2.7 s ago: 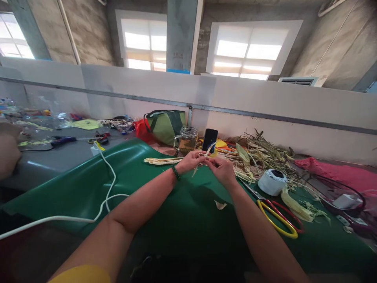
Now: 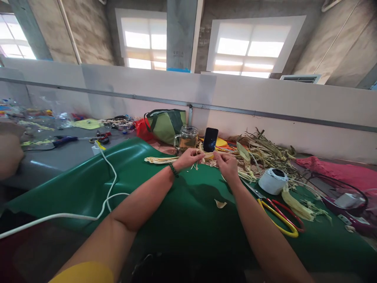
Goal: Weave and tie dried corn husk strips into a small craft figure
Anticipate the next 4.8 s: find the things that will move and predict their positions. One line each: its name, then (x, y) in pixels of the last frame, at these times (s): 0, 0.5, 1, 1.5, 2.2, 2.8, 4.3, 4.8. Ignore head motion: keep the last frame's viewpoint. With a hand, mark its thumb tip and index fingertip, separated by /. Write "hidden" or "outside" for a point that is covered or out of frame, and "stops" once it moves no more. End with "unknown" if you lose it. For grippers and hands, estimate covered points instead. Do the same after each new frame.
knotted corn husk strips: (207, 155) (204, 160) (203, 160) (203, 160) (211, 163) (214, 167) (201, 152) (202, 151)
left hand: (209, 157)/(202, 162) (210, 162)/(200, 165) (201, 163)/(198, 167) (203, 168)/(200, 172) (215, 173)/(209, 177) (217, 175)/(213, 177) (206, 151)/(204, 156) (205, 150)/(204, 152)
right hand: (212, 153)/(212, 163) (207, 158)/(205, 158) (204, 164)/(202, 167) (202, 163)/(204, 160) (217, 151)/(213, 157) (219, 150)/(220, 156) (202, 165)/(204, 173) (211, 155)/(208, 161)

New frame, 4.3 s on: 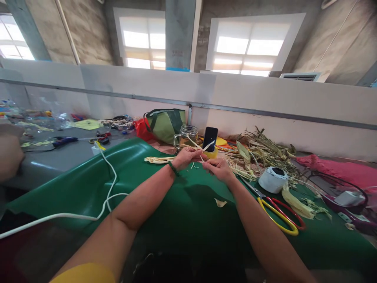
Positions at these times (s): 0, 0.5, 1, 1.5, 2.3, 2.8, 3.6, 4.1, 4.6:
knotted corn husk strips: (201, 152) (202, 150) (208, 158) (209, 162) (210, 154) (207, 159) (201, 153) (205, 153) (206, 156)
left hand: (206, 150)/(204, 155) (205, 150)/(204, 151) (212, 162)/(208, 167) (213, 172)/(210, 178) (199, 165)/(210, 153) (206, 161)/(208, 165) (209, 153)/(208, 154) (209, 154)/(206, 159) (211, 157)/(205, 161)
right hand: (202, 164)/(205, 172) (211, 154)/(208, 160) (211, 154)/(213, 163) (206, 158)/(210, 162) (211, 157)/(213, 157) (208, 163)/(209, 165) (197, 163)/(201, 171) (207, 152)/(207, 164) (211, 152)/(212, 159)

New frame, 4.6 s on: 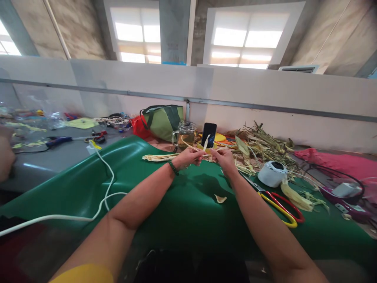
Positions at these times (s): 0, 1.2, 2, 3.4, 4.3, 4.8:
knotted corn husk strips: (205, 152) (206, 160) (203, 155) (206, 161) (207, 162) (205, 159)
left hand: (209, 153)/(204, 158) (210, 161)/(205, 167) (208, 165)/(202, 159) (210, 163)/(209, 167) (212, 159)/(211, 169) (210, 162)/(207, 167)
right hand: (210, 148)/(211, 155) (210, 151)/(212, 153) (201, 156)/(201, 154) (205, 155)/(206, 156) (215, 146)/(210, 148) (207, 151)/(210, 159)

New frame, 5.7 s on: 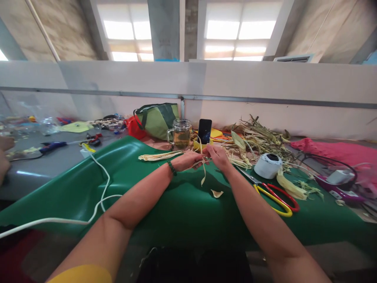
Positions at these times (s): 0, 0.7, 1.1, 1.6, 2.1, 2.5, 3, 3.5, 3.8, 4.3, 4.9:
knotted corn husk strips: (203, 158) (203, 155) (203, 157) (204, 156) (201, 149) (202, 149) (204, 147) (204, 148) (204, 148) (202, 150) (198, 147)
left hand: (208, 157)/(204, 165) (208, 158)/(204, 165) (207, 165)/(202, 167) (207, 159)/(206, 162) (202, 144)/(205, 151) (204, 146)/(205, 153) (200, 146)/(203, 154) (202, 147)/(203, 156) (201, 146)/(201, 155) (202, 145)/(205, 150) (200, 142)/(202, 150)
right hand: (206, 144)/(204, 156) (203, 148)/(206, 156) (200, 153)/(203, 159) (204, 148)/(204, 153) (202, 151)/(203, 153) (204, 152)/(204, 152) (203, 151)/(200, 149) (203, 150)/(201, 152) (202, 150)/(202, 152) (201, 152)/(202, 151) (203, 149)/(202, 152)

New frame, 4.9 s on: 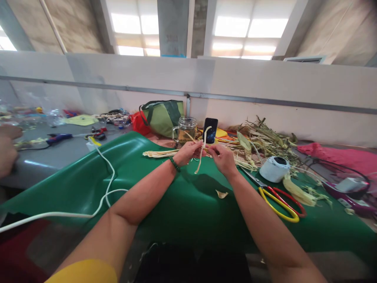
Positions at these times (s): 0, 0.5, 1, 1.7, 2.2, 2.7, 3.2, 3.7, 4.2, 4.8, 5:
knotted corn husk strips: (204, 145) (203, 146) (202, 146) (209, 148) (211, 154) (211, 152) (211, 153) (207, 152) (211, 156) (209, 143) (211, 141)
left hand: (207, 141)/(207, 149) (208, 145)/(206, 144) (205, 140)/(206, 145) (211, 154)/(208, 154) (212, 159)/(209, 163) (214, 153)/(210, 157) (214, 154)/(211, 160) (211, 159)/(209, 163) (215, 162)/(213, 164) (204, 142)/(201, 142) (203, 138)/(202, 142)
right hand: (208, 148)/(207, 151) (201, 153)/(202, 161) (201, 155)/(202, 162) (208, 146)/(207, 148) (210, 145)/(213, 155) (213, 144)/(215, 153) (215, 143)/(220, 155) (207, 149)/(209, 156) (210, 146)/(214, 156) (220, 139)/(222, 147) (226, 137)/(227, 144)

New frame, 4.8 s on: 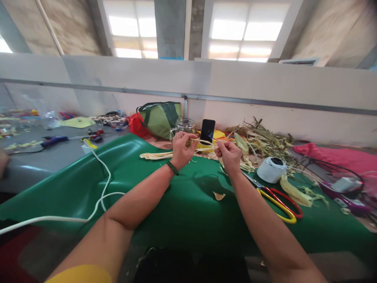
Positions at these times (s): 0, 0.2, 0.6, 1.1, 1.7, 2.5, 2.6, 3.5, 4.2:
knotted corn husk strips: (206, 145) (208, 143) (200, 146) (204, 150) (202, 149) (203, 150) (202, 149) (199, 147) (206, 157)
left hand: (201, 143)/(199, 143) (200, 140)/(199, 144) (206, 144)/(209, 148) (206, 151)/(206, 152) (202, 151)/(201, 158) (204, 150)/(201, 157) (204, 149)/(201, 156) (204, 146)/(201, 151) (212, 159)/(208, 164)
right hand: (217, 141)/(219, 148) (223, 139)/(224, 145) (205, 151)/(207, 150) (202, 153)/(203, 158) (200, 156)/(205, 165) (201, 155)/(204, 164) (200, 155)/(204, 164) (209, 150)/(208, 155) (208, 146)/(213, 157)

